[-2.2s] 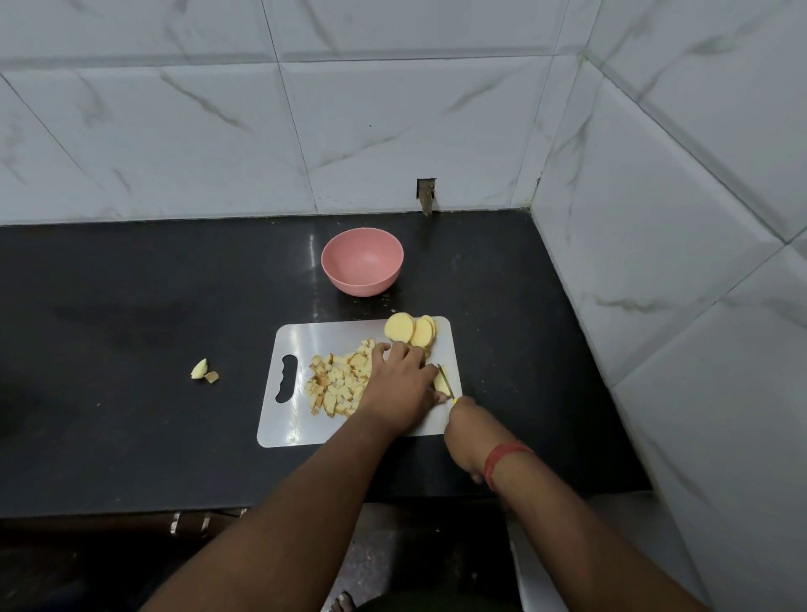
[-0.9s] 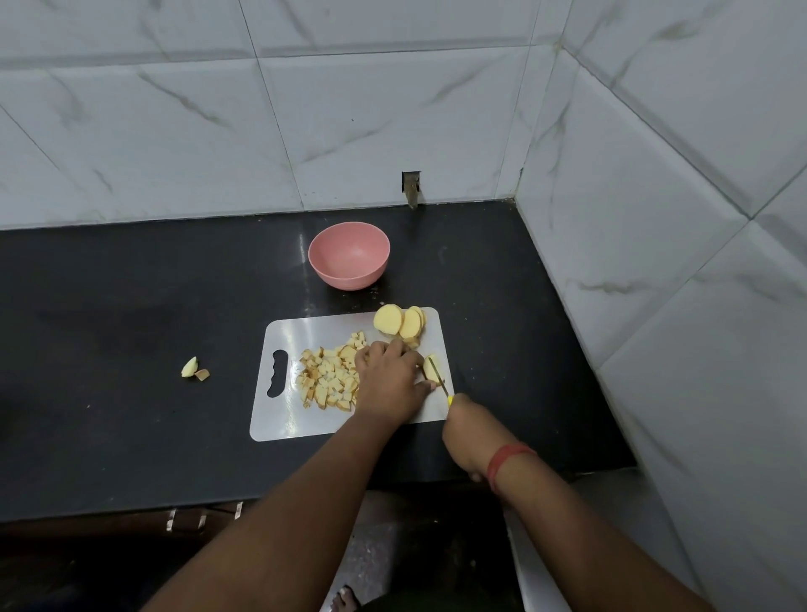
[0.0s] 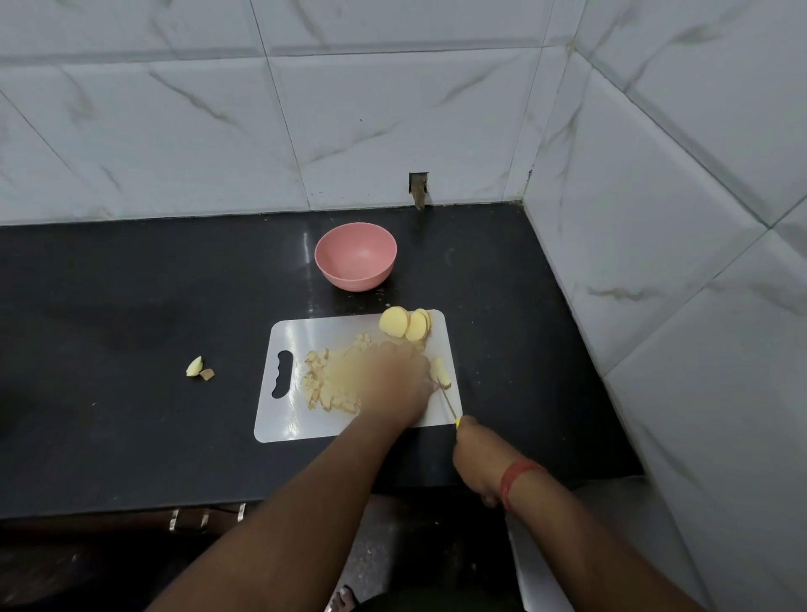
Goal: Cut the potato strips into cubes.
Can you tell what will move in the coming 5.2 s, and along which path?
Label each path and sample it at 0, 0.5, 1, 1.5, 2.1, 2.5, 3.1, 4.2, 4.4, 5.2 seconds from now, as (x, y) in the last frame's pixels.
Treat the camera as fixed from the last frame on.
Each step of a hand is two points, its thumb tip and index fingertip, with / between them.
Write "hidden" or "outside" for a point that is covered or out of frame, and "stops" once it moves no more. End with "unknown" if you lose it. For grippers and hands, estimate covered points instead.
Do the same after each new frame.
yellow-handled knife: (454, 414) (467, 412) (469, 405) (468, 420) (463, 428) (461, 419) (460, 435) (458, 429) (477, 385) (472, 374)
left hand: (436, 376)/(426, 367) (431, 382)/(433, 363) (433, 387)/(428, 380) (436, 389)/(434, 386) (438, 384)/(435, 381) (427, 392)/(424, 387) (430, 389)/(424, 388) (415, 390)/(415, 387) (419, 389)/(422, 376) (425, 379)/(415, 371)
right hand: (472, 472)/(487, 471) (477, 437)/(476, 444) (481, 431)/(480, 440) (477, 440)/(483, 454) (473, 458)/(472, 450) (472, 448)/(472, 449) (471, 466)/(468, 457) (472, 461)/(468, 464) (478, 407)/(479, 420) (470, 393)/(471, 406)

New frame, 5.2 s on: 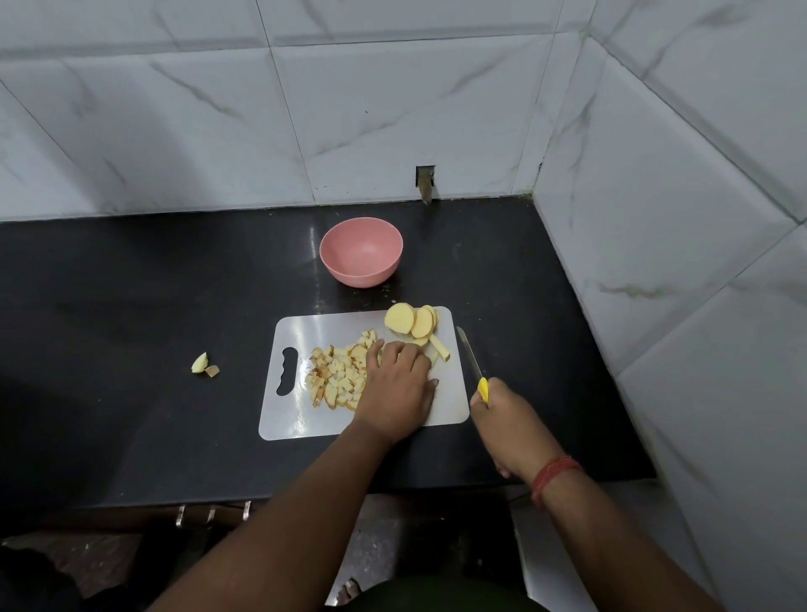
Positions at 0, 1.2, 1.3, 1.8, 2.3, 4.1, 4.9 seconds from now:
yellow-handled knife: (479, 374) (466, 405) (468, 415) (463, 398) (465, 414) (456, 414) (483, 367)
left hand: (431, 378)/(421, 370) (444, 367)/(440, 369) (446, 367)/(440, 368) (437, 368)/(432, 371) (439, 367)/(432, 370) (428, 372)/(424, 369) (436, 368)/(433, 361)
right hand: (477, 393)/(478, 406) (474, 435)/(474, 430) (477, 446)/(475, 442) (473, 427)/(469, 424) (476, 445)/(473, 437) (444, 477)/(466, 479) (478, 385)/(483, 396)

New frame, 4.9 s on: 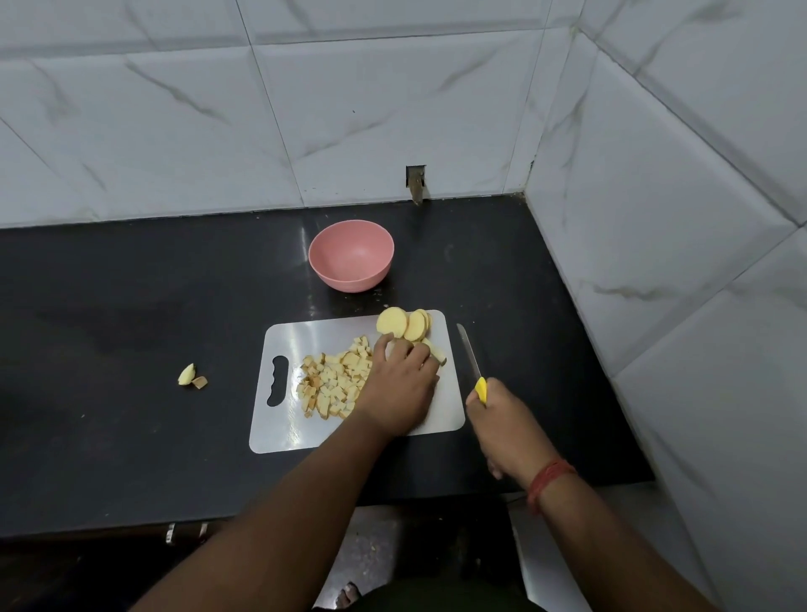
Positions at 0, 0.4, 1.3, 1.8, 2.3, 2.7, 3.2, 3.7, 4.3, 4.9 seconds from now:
yellow-handled knife: (478, 374) (477, 378) (459, 394) (459, 395) (459, 410) (454, 397) (454, 412) (444, 397) (463, 397) (470, 365)
left hand: (430, 374)/(427, 367) (427, 360)/(436, 351) (436, 358)/(434, 357) (429, 362)/(428, 358) (432, 360)/(431, 355) (424, 364)/(423, 359) (428, 363)/(423, 360) (423, 365)/(420, 359) (416, 373)/(412, 358) (427, 373)/(425, 361)
right hand: (474, 392)/(479, 404) (473, 398)/(477, 414) (469, 424)/(468, 419) (478, 431)/(469, 421) (451, 469)/(471, 479) (473, 441)/(465, 428) (467, 448)/(463, 440) (462, 431)/(455, 426) (475, 426)/(471, 433) (467, 385)/(468, 394)

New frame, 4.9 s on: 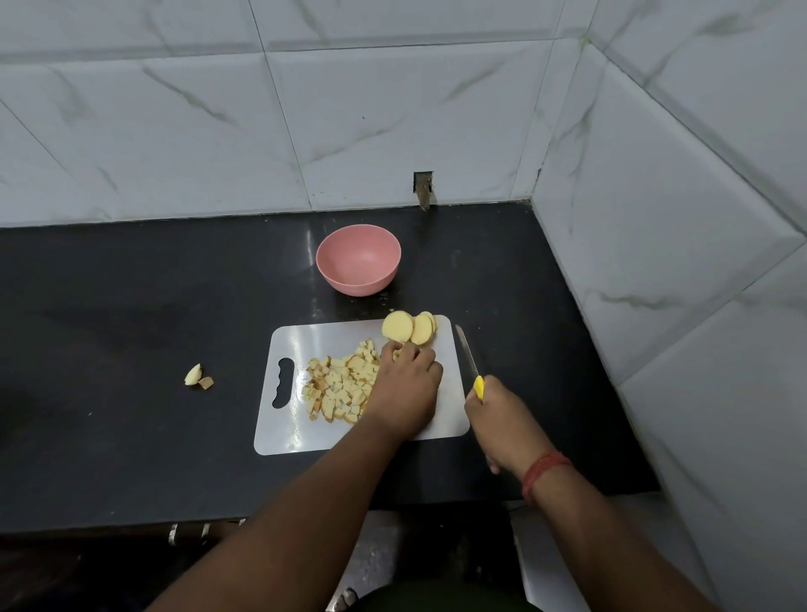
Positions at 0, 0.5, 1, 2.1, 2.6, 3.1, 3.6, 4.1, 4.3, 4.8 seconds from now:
yellow-handled knife: (475, 371) (469, 375) (468, 375) (476, 368) (482, 371) (488, 366) (495, 367) (488, 367) (488, 366) (473, 383)
half-round potato slice: hidden (416, 353) (416, 353) (450, 363) hidden hidden hidden (447, 372) stops
left hand: (432, 378)/(430, 366) (403, 359)/(414, 334) (408, 355)/(403, 328) (447, 357)/(451, 354) (432, 359)/(443, 346) (424, 372)/(425, 362) (449, 380)/(449, 361) (442, 377)/(445, 347) (437, 374)/(442, 353) (439, 375)/(435, 353)
right hand: (472, 391)/(474, 400) (465, 395)/(469, 406) (465, 393)/(466, 402) (470, 387)/(472, 401) (477, 390)/(478, 406) (481, 384)/(479, 398) (488, 386)/(485, 399) (481, 386)/(480, 398) (482, 384)/(479, 397) (473, 402)/(475, 406)

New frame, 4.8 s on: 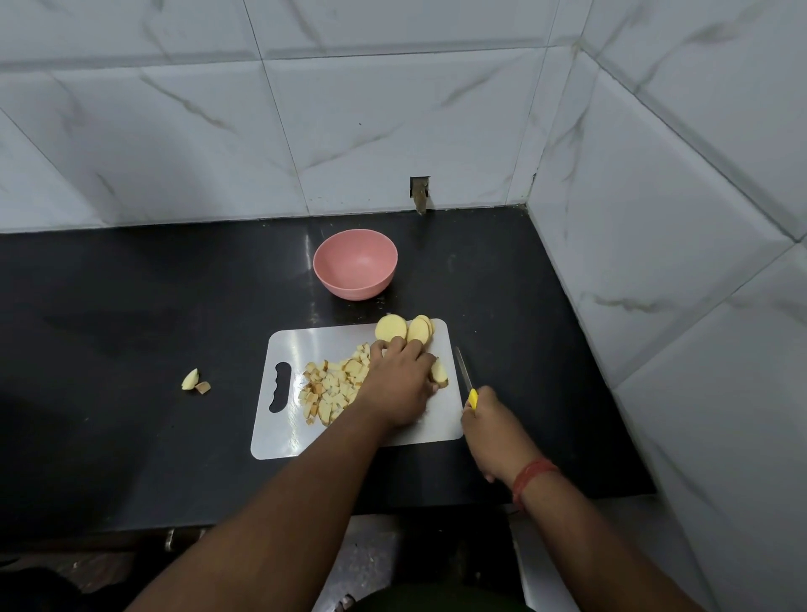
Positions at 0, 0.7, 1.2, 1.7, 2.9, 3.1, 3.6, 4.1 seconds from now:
yellow-handled knife: (469, 386) (448, 387) (449, 398) (454, 399) (461, 427) (472, 412) stops
left hand: (435, 378)/(431, 356) (439, 376)/(429, 360) (438, 373)/(429, 361) (431, 373)/(425, 367) (432, 373)/(438, 345) (424, 373)/(448, 352) (437, 371)/(437, 350) (437, 372)/(432, 349)
right hand: (469, 405)/(471, 409) (449, 421)/(449, 413) (457, 482)/(477, 470) (460, 419)/(456, 427) (471, 449)/(466, 446) (479, 433)/(481, 444) (479, 421)/(480, 431) (480, 426)/(478, 434)

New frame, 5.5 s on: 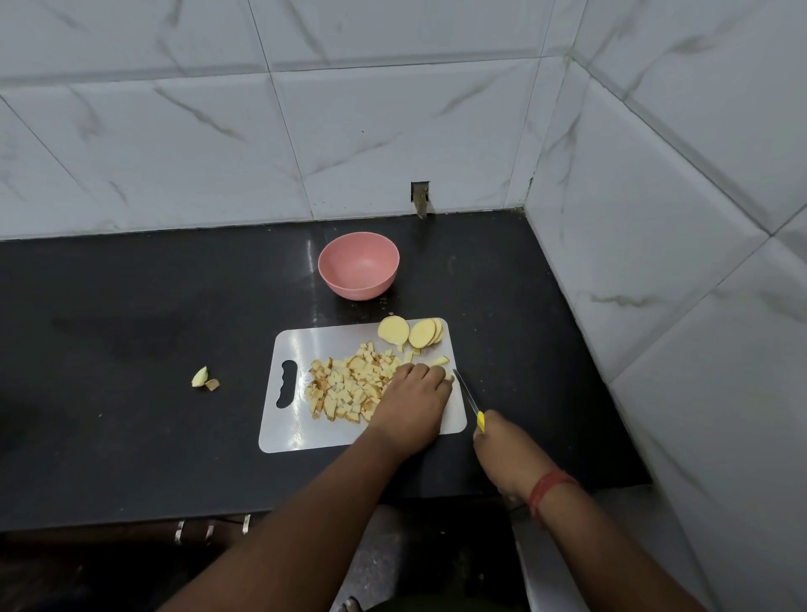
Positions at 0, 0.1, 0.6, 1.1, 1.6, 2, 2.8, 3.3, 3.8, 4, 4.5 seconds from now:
left hand: (438, 399)/(447, 373) (437, 403)/(445, 379) (436, 406)/(442, 373) (426, 411)/(425, 394) (446, 402)/(440, 387) (429, 387)/(430, 376) (445, 382)/(441, 377) (436, 382)/(432, 373) (443, 382)/(439, 376) stops
right hand: (481, 426)/(484, 436) (481, 426)/(484, 435) (485, 433)/(488, 443) (486, 437)/(489, 447) (488, 434)/(491, 444) (481, 433)/(486, 443) (487, 418)/(488, 428) (480, 425)/(485, 435) (482, 446)/(480, 444) (478, 445)/(478, 443) (483, 450)/(479, 447)

